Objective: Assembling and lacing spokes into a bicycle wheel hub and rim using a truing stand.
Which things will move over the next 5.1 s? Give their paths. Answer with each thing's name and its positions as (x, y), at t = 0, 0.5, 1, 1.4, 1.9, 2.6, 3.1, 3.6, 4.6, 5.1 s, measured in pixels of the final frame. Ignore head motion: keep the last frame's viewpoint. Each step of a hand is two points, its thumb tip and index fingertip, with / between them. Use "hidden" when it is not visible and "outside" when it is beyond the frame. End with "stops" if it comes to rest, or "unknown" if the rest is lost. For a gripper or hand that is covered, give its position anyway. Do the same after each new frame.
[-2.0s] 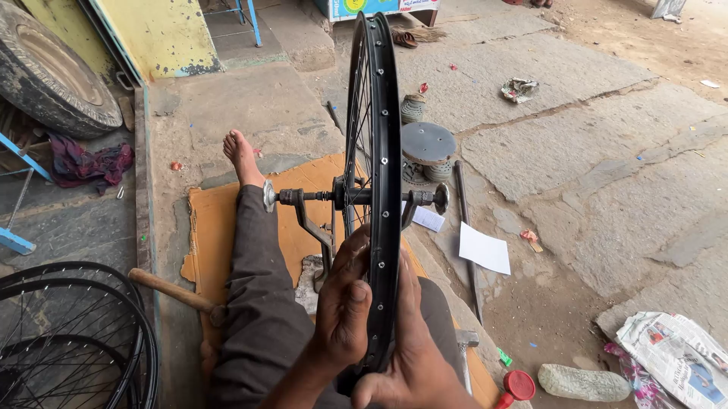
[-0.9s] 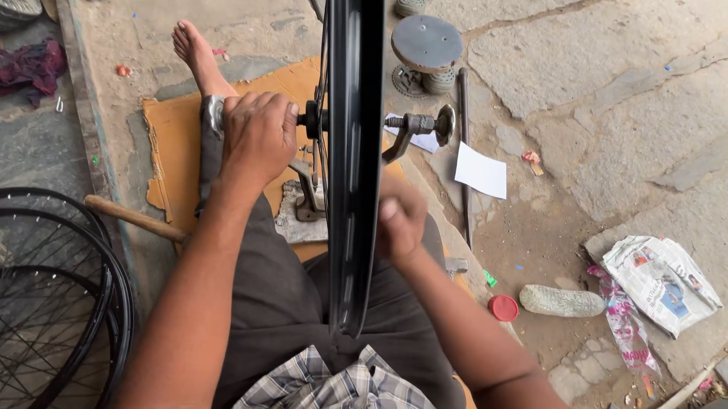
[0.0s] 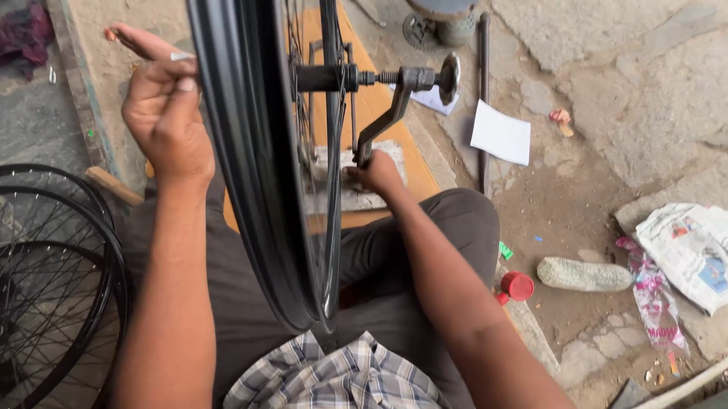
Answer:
left hand: (200, 79)/(202, 71) (301, 238)/(302, 228) (292, 222)/(303, 220) (264, 182)/(278, 182) (309, 171)/(315, 170) (340, 185)/(328, 172) (342, 184)/(330, 172) (344, 183)/(332, 171) (311, 195)/(307, 175) (330, 234)/(331, 216)
right hand: (346, 172)/(357, 161) (349, 173)/(362, 164) (348, 175)/(361, 164) (346, 179)/(359, 170) (353, 186)/(359, 176) (354, 184)/(366, 181) (358, 187)/(372, 178) (359, 184)/(370, 177) (360, 181)/(370, 174) (365, 177)/(382, 170)

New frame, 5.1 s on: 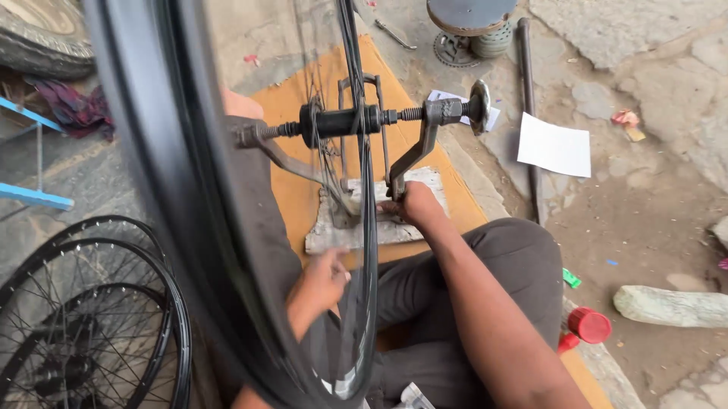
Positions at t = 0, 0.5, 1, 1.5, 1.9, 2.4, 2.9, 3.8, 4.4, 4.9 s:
left hand: (343, 267)/(343, 248) (327, 234)/(316, 205) (341, 212)/(333, 207) (345, 198)/(338, 187) (341, 198)/(335, 194) (330, 200)/(322, 191) (347, 219)/(335, 208) (343, 221)/(334, 213) (367, 216)/(356, 208) (364, 221)/(355, 215)
right hand: (376, 207)/(395, 198) (384, 203)/(400, 189) (382, 203)/(388, 194) (389, 201)/(390, 195) (381, 210)/(384, 210) (369, 209)/(379, 205) (371, 202)/(371, 192) (366, 224)/(378, 211) (387, 220)/(397, 220) (378, 222)/(383, 216)

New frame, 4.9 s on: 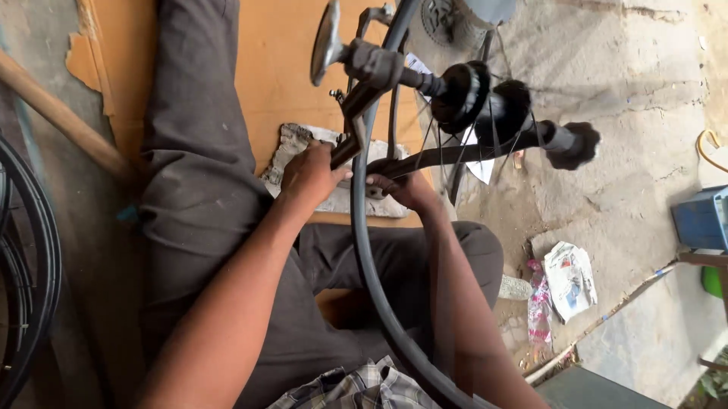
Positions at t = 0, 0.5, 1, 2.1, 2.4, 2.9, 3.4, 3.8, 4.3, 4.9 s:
right hand: (368, 180)/(366, 172) (370, 177)/(370, 164) (372, 175)/(370, 162) (376, 179)/(383, 162) (376, 179)/(380, 164) (374, 178)/(381, 164) (379, 184)/(385, 171) (385, 285)/(389, 238) (393, 322)/(390, 283) (394, 315)/(395, 276)

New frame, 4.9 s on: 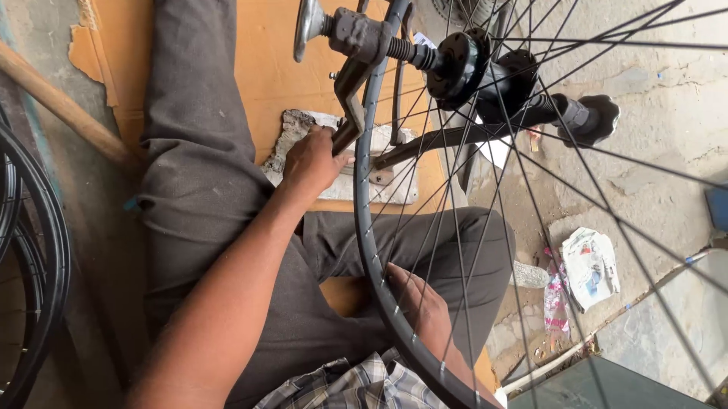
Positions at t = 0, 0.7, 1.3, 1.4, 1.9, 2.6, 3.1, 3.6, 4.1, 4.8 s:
right hand: (392, 302)/(393, 264) (380, 269)/(373, 228) (398, 344)/(413, 309) (407, 349)/(417, 315) (390, 311)/(394, 273) (406, 338)/(411, 306) (393, 332)/(398, 305) (380, 281)/(373, 247) (395, 331)/(408, 302) (388, 307)/(386, 270)

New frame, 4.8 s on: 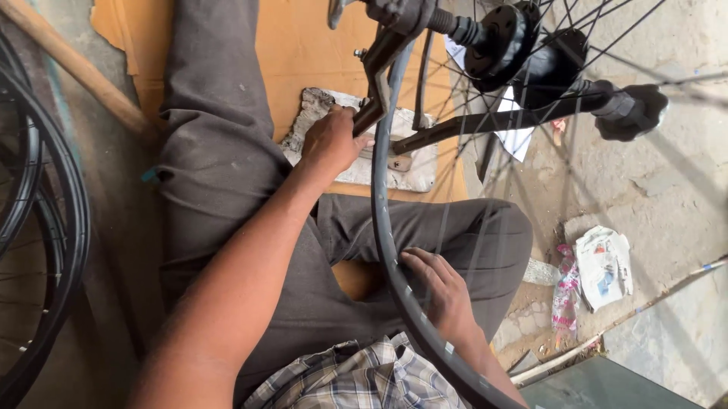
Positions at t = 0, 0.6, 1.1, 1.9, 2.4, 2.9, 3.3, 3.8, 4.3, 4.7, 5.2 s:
right hand: (405, 296)/(405, 259) (399, 277)/(393, 241) (414, 319)/(424, 295) (403, 285)/(399, 252) (417, 317)/(421, 294) (406, 295)/(407, 257) (403, 280)/(398, 243) (522, 383)/(485, 337) (501, 334)/(535, 312) (511, 317)/(594, 326) (434, 251)/(420, 241)

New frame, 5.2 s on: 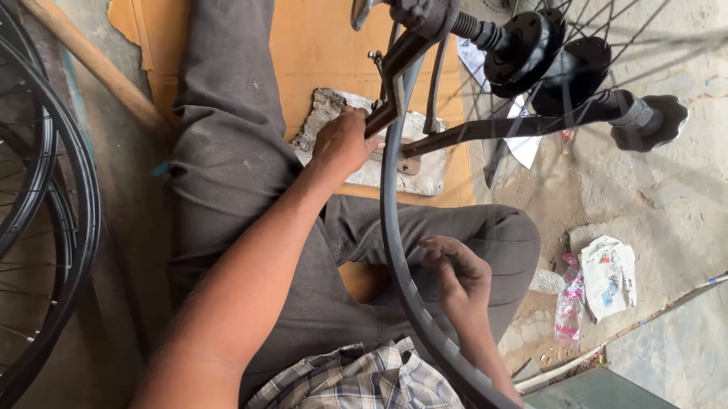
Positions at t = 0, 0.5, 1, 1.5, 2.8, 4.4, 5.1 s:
right hand: (439, 256)/(426, 246) (424, 232)/(417, 217) (405, 237)/(399, 211) (477, 246)/(448, 258) (454, 278)/(431, 273) outside/(703, 269) (408, 151)/(416, 136)

